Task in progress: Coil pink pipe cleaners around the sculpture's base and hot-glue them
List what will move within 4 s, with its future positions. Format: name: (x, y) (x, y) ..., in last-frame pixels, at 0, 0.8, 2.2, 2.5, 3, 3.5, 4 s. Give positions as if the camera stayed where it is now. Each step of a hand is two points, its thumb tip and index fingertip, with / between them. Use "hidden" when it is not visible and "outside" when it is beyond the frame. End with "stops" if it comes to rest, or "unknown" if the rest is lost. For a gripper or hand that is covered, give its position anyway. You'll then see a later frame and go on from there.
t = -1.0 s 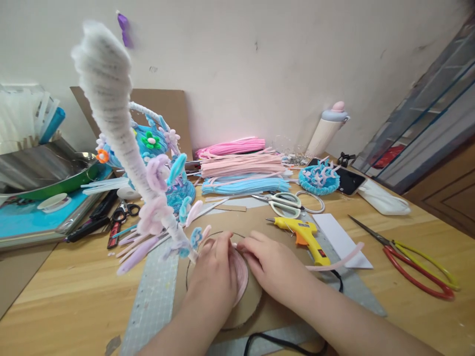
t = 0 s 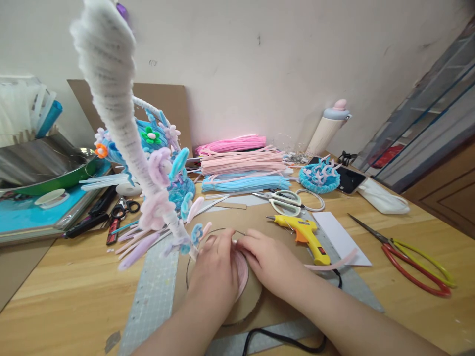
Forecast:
long pink pipe cleaner: (310, 267) (314, 269) (312, 268) (312, 269) (249, 250) (302, 266) (302, 266)
left hand: (232, 253)/(236, 234) (228, 252)/(234, 234) (226, 254)/(233, 233) (227, 253)/(233, 232) (226, 253)/(233, 234) (238, 281)/(247, 277) (233, 289)/(238, 304)
right hand: (243, 248)/(237, 256) (246, 246)/(238, 251) (244, 247)/(232, 252) (246, 247)/(236, 244) (254, 245)/(248, 228) (248, 274)/(244, 258) (250, 293)/(248, 276)

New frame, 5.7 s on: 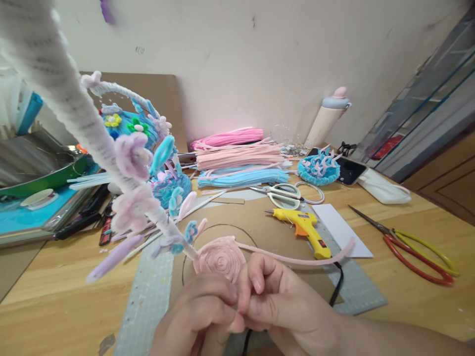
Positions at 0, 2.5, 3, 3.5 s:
right hand: (251, 312)/(259, 291) (284, 219)/(289, 217) (279, 212)/(286, 210) (287, 203)/(279, 223)

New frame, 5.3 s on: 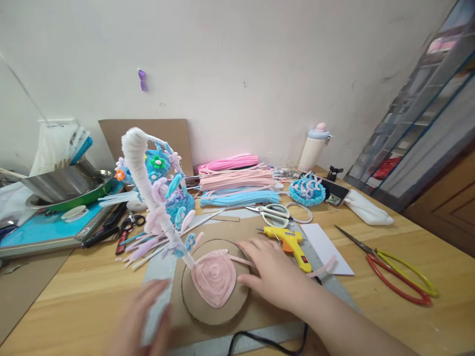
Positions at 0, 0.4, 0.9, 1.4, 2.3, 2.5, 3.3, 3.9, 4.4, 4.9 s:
white pipe-cleaner sculpture on round cardboard base: (166, 225) (165, 231) (161, 233) (157, 231) (162, 233) (160, 235) (163, 234) (166, 237) (163, 237) (162, 236)
long pink pipe cleaner: (243, 261) (296, 275) (293, 272) (297, 272) (231, 260) stops
small cardboard strip: (229, 219) (229, 219) (229, 219) (229, 219) (218, 220) (220, 221) (227, 227) (233, 233) (232, 232) (225, 233)
left hand: (181, 311)/(186, 279) (217, 322)/(221, 262) (212, 262)/(220, 245) (208, 275)/(223, 253) (218, 289)/(221, 268) (219, 288)/(222, 267) (220, 289)/(222, 268) stops
right hand: (240, 277)/(234, 245) (232, 300)/(231, 237) (235, 271)/(230, 243) (237, 279)/(233, 245) (224, 225)/(225, 219) (229, 221)/(231, 217) unknown

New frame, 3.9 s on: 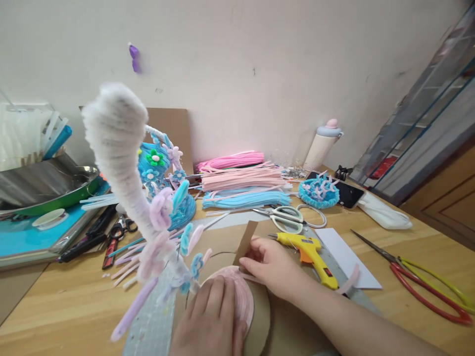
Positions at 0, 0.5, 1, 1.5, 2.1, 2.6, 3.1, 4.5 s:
long pink pipe cleaner: (256, 280) (256, 280) (256, 280) (256, 280) (256, 280) (256, 280) (256, 280) (320, 295)
small cardboard strip: (246, 242) (244, 240) (236, 241) (234, 244) (234, 242) (235, 242) (235, 243) (245, 222)
right hand: (244, 262)/(232, 253) (242, 255)/(247, 261) (240, 257)/(248, 261) (239, 258)/(247, 264) (238, 258)/(247, 263) (240, 258)/(247, 262) (239, 258)/(248, 263) (250, 277)/(237, 289)

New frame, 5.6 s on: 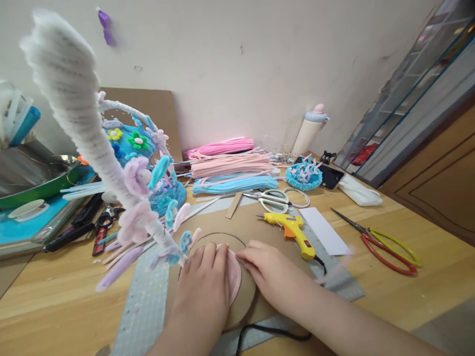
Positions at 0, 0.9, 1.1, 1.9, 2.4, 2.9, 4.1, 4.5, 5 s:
white pipe-cleaner sculpture on round cardboard base: (147, 220) (150, 212) (153, 210) (151, 214) (151, 213) (152, 212) (190, 213) (213, 206) (207, 199)
long pink pipe cleaner: (321, 281) (297, 340) (299, 337) (267, 336) (264, 331) (265, 330) (273, 355) (273, 355) (203, 312)
left hand: (220, 265)/(227, 248) (224, 263)/(228, 252) (225, 263)/(228, 252) (225, 263)/(228, 251) (223, 264)/(226, 248) (222, 264)/(225, 250) (188, 279)/(187, 245) (201, 269)/(195, 260) (197, 320)/(205, 324)
right hand: (245, 258)/(238, 270) (251, 268)/(234, 266) (249, 267)/(235, 267) (244, 272)/(231, 260) (243, 275)/(228, 254) (242, 275)/(227, 253) (273, 292)/(261, 255) (265, 336)/(248, 318) (241, 295)/(229, 234)

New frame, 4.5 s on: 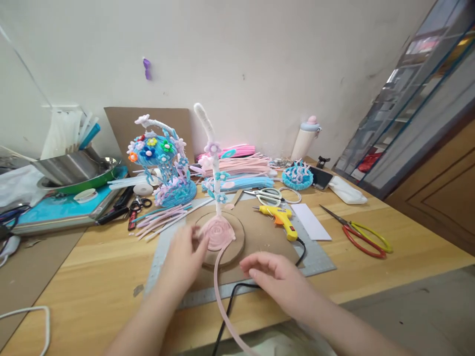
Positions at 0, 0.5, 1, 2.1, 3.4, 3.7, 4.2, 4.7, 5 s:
white pipe-cleaner sculpture on round cardboard base: (217, 193) (214, 188) (212, 188) (211, 188) (202, 183) (203, 181) (202, 180) (202, 183) (203, 183)
long pink pipe cleaner: (219, 302) (208, 260) (203, 238) (189, 238) (224, 246) (203, 217) (220, 185) stops
yellow hot glue gun: (281, 218) (281, 218) (281, 218) (281, 218) (277, 214) (285, 206) (282, 227) (266, 232) (264, 232)
left hand: (208, 234)/(203, 230) (204, 267)/(209, 272) (199, 244)/(210, 244) (197, 251)/(211, 232) (231, 238)/(242, 231) (231, 226)/(238, 228) (230, 220)/(236, 225) stops
right hand: (248, 271)/(239, 264) (236, 259)/(229, 216) (240, 247)/(226, 235) (242, 241)/(228, 229) (279, 215)/(287, 223) (284, 207)/(283, 216) (280, 225)/(272, 234) (258, 237)/(253, 232) (256, 236)/(251, 229)

